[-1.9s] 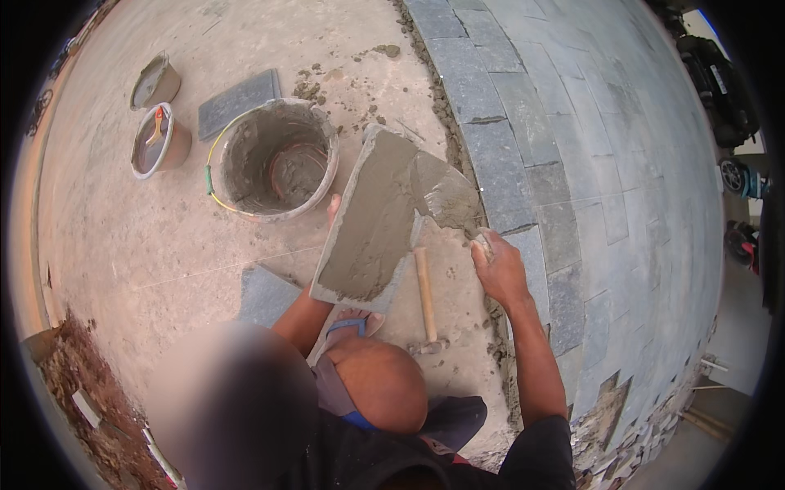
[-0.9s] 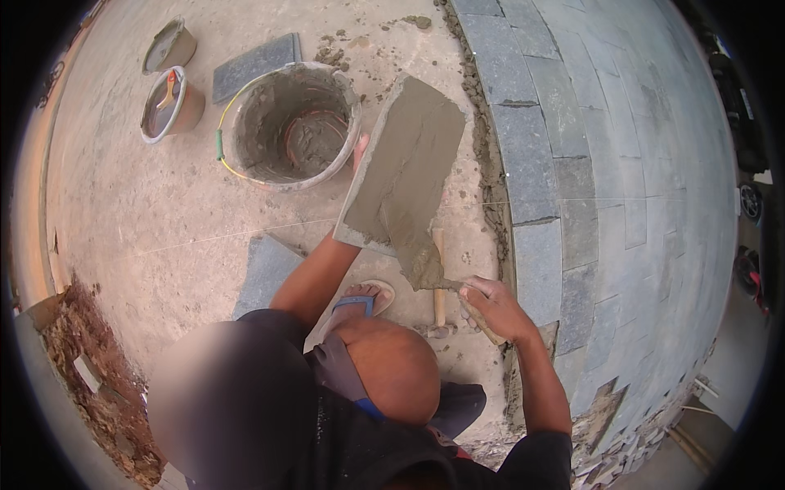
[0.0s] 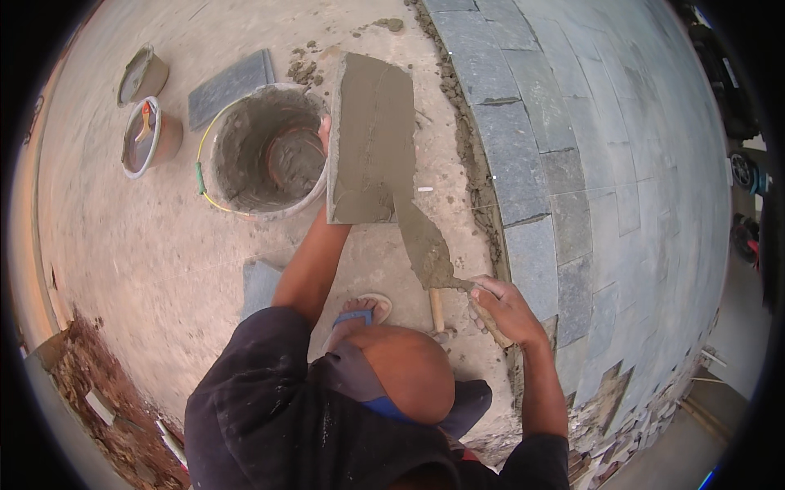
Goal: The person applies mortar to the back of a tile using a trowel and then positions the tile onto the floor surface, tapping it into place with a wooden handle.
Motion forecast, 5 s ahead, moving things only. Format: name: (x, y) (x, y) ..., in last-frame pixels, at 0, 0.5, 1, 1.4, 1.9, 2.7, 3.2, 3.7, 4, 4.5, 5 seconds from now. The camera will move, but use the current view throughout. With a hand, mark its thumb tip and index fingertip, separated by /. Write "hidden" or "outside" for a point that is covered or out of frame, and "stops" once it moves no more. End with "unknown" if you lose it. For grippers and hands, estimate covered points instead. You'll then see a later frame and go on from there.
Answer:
gray stone tile: (373, 140) (351, 116) (289, 31) (487, 110) (698, 343) (603, 419) (571, 404) (548, 376) (540, 361) (538, 352) (538, 352)
mortar trowel: (448, 272) (466, 259) (288, 166) (281, 174) stops
left hand: (326, 116)/(385, 98) (294, 91)/(349, 67) (252, 1)/outside (495, 42)/(553, 57) (745, 312)/(740, 271) (619, 403)/(617, 380) (556, 379)/(551, 374) (524, 368)/(520, 364) (518, 358)/(512, 348) (516, 352)/(505, 338) (514, 349)/(509, 345)
right hand: (471, 292)/(464, 295) (488, 280)/(488, 272) (368, 208)/(367, 179) (521, 350)/(557, 360) (624, 448)/(628, 471) (568, 457)/(573, 459) (558, 445)/(558, 443) (551, 408)/(548, 407) (548, 391)/(544, 389) (546, 383)/(542, 380) (544, 380)/(538, 378)

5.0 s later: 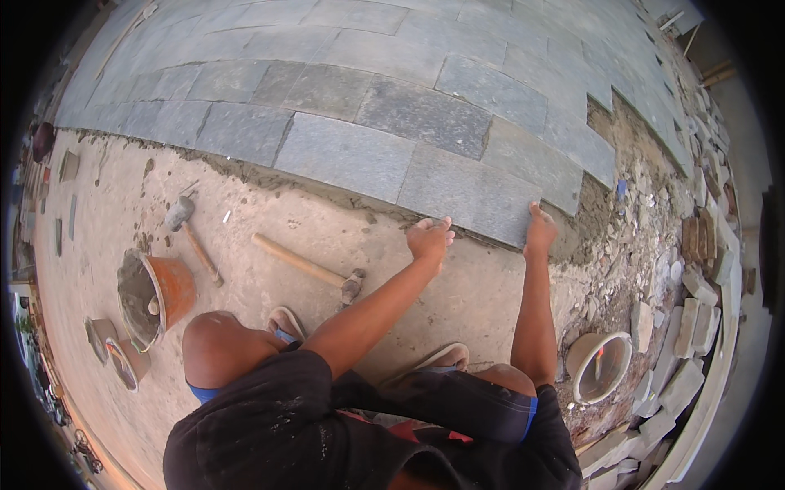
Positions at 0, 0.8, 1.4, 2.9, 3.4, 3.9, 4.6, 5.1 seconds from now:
wooden-handled metal hammer: (312, 267) (312, 267) (312, 267) (585, 265) (556, 224) (568, 235) (464, 146) (404, 155)
left hand: (446, 219)/(441, 222) (442, 216)/(441, 229) (443, 234)/(431, 238) (466, 222)/(469, 177) (467, 222)/(469, 176) unknown
right hand: (533, 203)/(531, 209) (527, 206)/(531, 217) (530, 204)/(533, 214) (604, 296)/(614, 284) (580, 267)/(608, 254) (585, 275)/(610, 266) (515, 186)/(544, 166) (496, 215)/(528, 188)

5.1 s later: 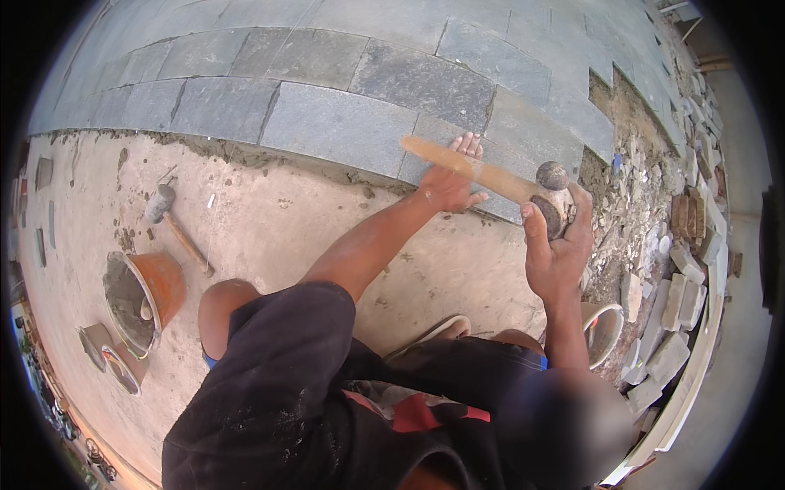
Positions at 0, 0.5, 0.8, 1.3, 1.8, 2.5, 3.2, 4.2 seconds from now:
wooden-handled metal hammer: (488, 176) (501, 190) (589, 235) (586, 243) (584, 245) (535, 193) (491, 164) (553, 150)
right hand: (519, 203)/(550, 176) (539, 214)/(566, 190) (607, 263)/(624, 256) (602, 271)/(617, 267) (605, 273)/(622, 270) (582, 230)/(603, 216) (524, 189)/(551, 166) (591, 183)/(611, 175)

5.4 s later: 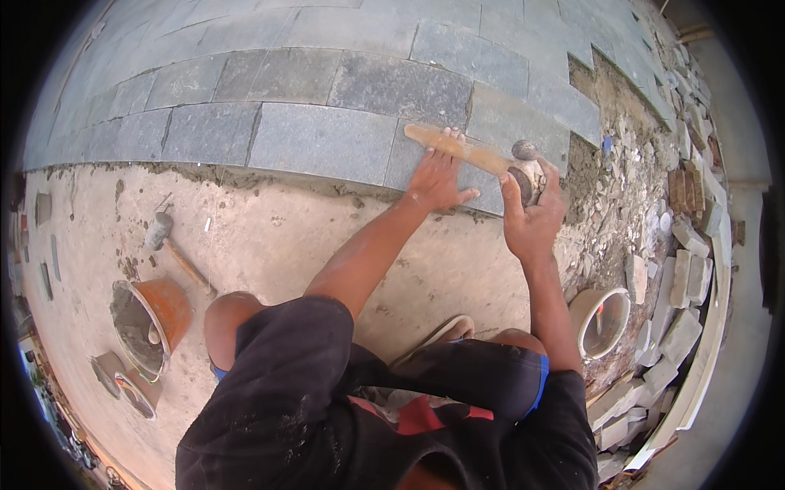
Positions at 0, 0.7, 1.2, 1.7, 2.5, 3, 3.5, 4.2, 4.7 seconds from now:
wooden-handled metal hammer: (476, 156) (482, 156) (508, 187) (557, 232) (470, 285) (447, 275) (446, 282) stops
right hand: (508, 175)/(534, 156) (509, 178)/(532, 158) (532, 211)/(555, 192) (575, 261)/(582, 257) (511, 291)/(505, 296) (493, 278)/(502, 279) (535, 222)/(529, 220) stops

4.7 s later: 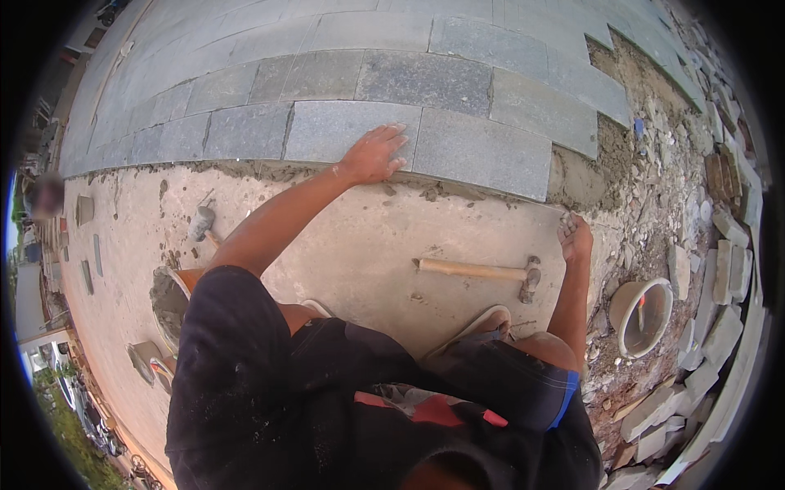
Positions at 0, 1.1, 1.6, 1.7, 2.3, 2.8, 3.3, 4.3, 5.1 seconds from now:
wooden-handled metal hammer: (482, 271) (482, 271) (482, 271) (479, 271) (505, 263) (564, 223) (557, 231) (572, 230) (564, 213)
left hand: (401, 160)/(403, 137) (410, 161)/(418, 133) (408, 161)/(415, 135) (413, 161)/(421, 132) (426, 172)/(432, 133) (470, 179)/(472, 125) (483, 186)/(481, 127) (483, 187)/(481, 126) unknown
right hand: (576, 214)/(571, 210) (570, 220)/(566, 216) (526, 263)/(539, 249) (518, 280)/(535, 257) (535, 293)/(554, 271) (588, 278)/(598, 273) (577, 271)/(601, 266) (582, 271)/(607, 260) (588, 250)/(612, 237)

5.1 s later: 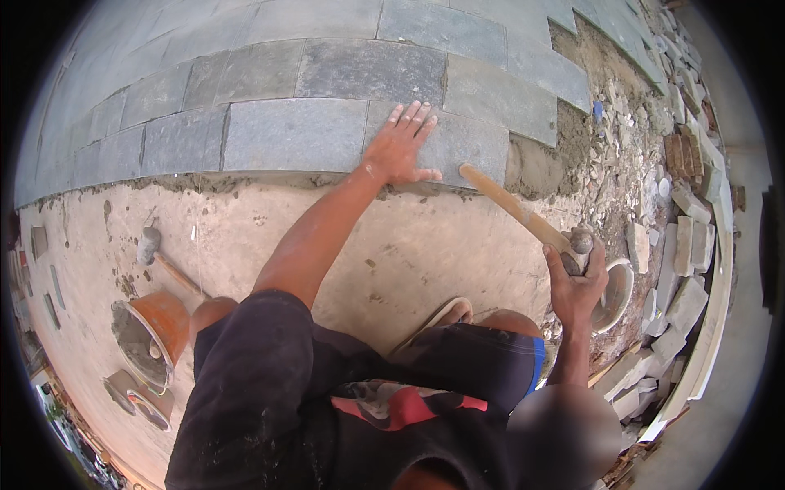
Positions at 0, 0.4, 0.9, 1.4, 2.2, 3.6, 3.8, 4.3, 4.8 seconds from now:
wooden-handled metal hammer: (527, 218) (534, 206) (542, 204) (535, 208) (430, 123) (437, 120) (417, 142) (382, 178) (389, 179)
right hand: (550, 247)/(576, 233) (553, 245)/(577, 233) (556, 244)/(579, 234) (562, 234)/(588, 216) (467, 149)/(490, 121) (472, 131)/(495, 105) (463, 160)/(485, 128) (429, 197)/(442, 169) (429, 200)/(442, 170)

